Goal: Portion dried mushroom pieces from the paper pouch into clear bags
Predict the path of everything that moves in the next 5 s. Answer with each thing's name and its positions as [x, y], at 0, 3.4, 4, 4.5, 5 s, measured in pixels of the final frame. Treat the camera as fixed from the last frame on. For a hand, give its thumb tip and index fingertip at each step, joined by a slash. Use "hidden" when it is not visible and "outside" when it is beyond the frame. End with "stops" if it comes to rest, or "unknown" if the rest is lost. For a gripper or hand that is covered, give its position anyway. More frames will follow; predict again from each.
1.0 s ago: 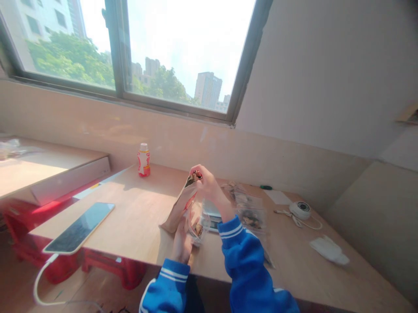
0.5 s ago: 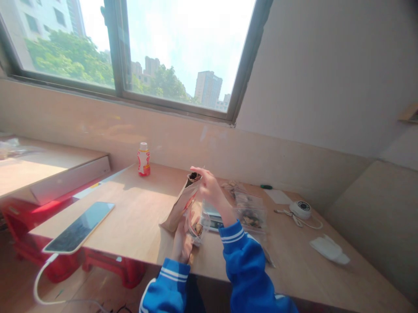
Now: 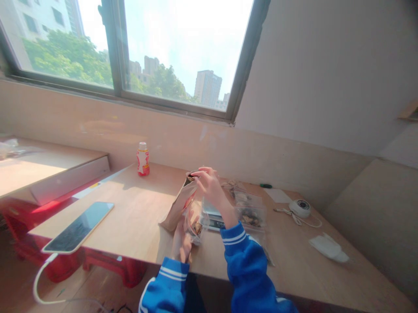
dark-capped dried mushroom with tan stem: hidden [202, 215] [205, 207] [198, 166] [192, 174]
right hand: [198, 179]/[191, 176] [197, 221]/[197, 214] [206, 207]/[208, 201] [200, 167]/[201, 160] [196, 173]/[191, 167]

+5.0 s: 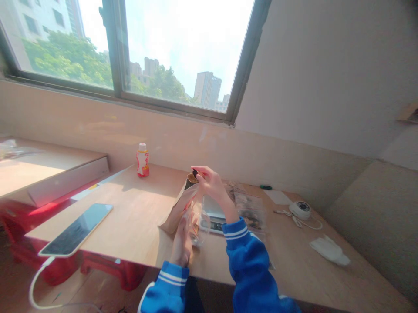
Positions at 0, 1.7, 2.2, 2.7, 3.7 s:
clear zip bag with red seal: [194, 223] [202, 216] stops
left hand: [186, 217]/[191, 209] [187, 218]/[191, 210] [190, 220]/[192, 213] stops

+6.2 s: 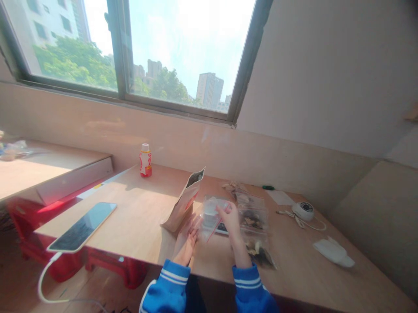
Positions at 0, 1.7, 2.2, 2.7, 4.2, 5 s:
clear zip bag with red seal: [211, 217] [214, 245] [177, 236] [141, 227] stops
clear zip bag of dried mushrooms: [260, 252] [260, 252] [260, 252] [254, 251] [219, 244] [219, 248]
left hand: [191, 220]/[195, 214] [203, 242]/[204, 228] unknown

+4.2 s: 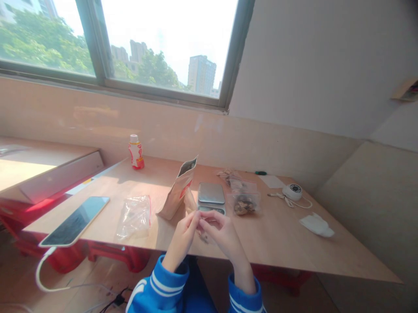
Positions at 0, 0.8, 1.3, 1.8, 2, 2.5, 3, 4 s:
clear zip bag of dried mushrooms: [202, 225] [201, 228] [202, 224] [213, 212] [218, 214] [210, 215] [196, 211] [193, 211]
left hand: [201, 212]/[205, 224] [200, 212]/[198, 234] [204, 218]/[201, 233] [197, 215]/[197, 234] [190, 209]/[197, 228] [207, 224]/[206, 208] [198, 217]/[188, 203] [193, 213]/[190, 204]
right hand: [199, 219]/[197, 216] [200, 217]/[199, 213] [205, 217]/[203, 216] [237, 205]/[242, 205] [237, 205]/[242, 205] [234, 206]/[237, 207] [204, 202]/[200, 198] [195, 207]/[195, 204]

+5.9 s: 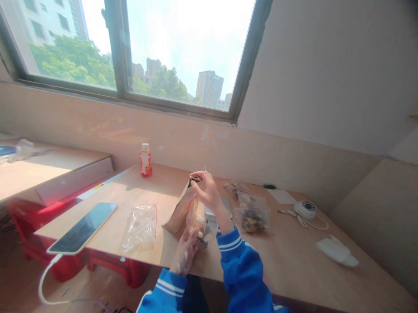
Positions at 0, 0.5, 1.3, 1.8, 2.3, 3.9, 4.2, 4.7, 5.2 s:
left hand: [199, 230]/[195, 217] [196, 228]/[195, 222] [202, 231]/[196, 216] [203, 231]/[202, 222] [203, 232]/[201, 223] [202, 233]/[202, 225] [203, 233]/[202, 223] stops
right hand: [194, 181]/[190, 177] [214, 194]/[207, 193] [200, 225]/[202, 226] [208, 230]/[206, 232] [208, 228]/[205, 230] [201, 183]/[193, 182] [218, 196]/[211, 197] [205, 231]/[206, 226] [207, 225]/[210, 230]

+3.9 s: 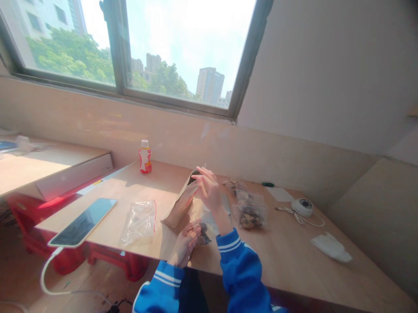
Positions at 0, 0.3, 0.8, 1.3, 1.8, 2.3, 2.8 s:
dark dried mushroom piece: hidden hidden hidden hidden [207, 222] [215, 215] [196, 171]
right hand: [199, 179]/[191, 179] [217, 193]/[210, 194] [203, 227]/[204, 221] [205, 221]/[208, 225] [202, 231]/[203, 225] [213, 211]/[214, 210] [201, 169]/[203, 168]

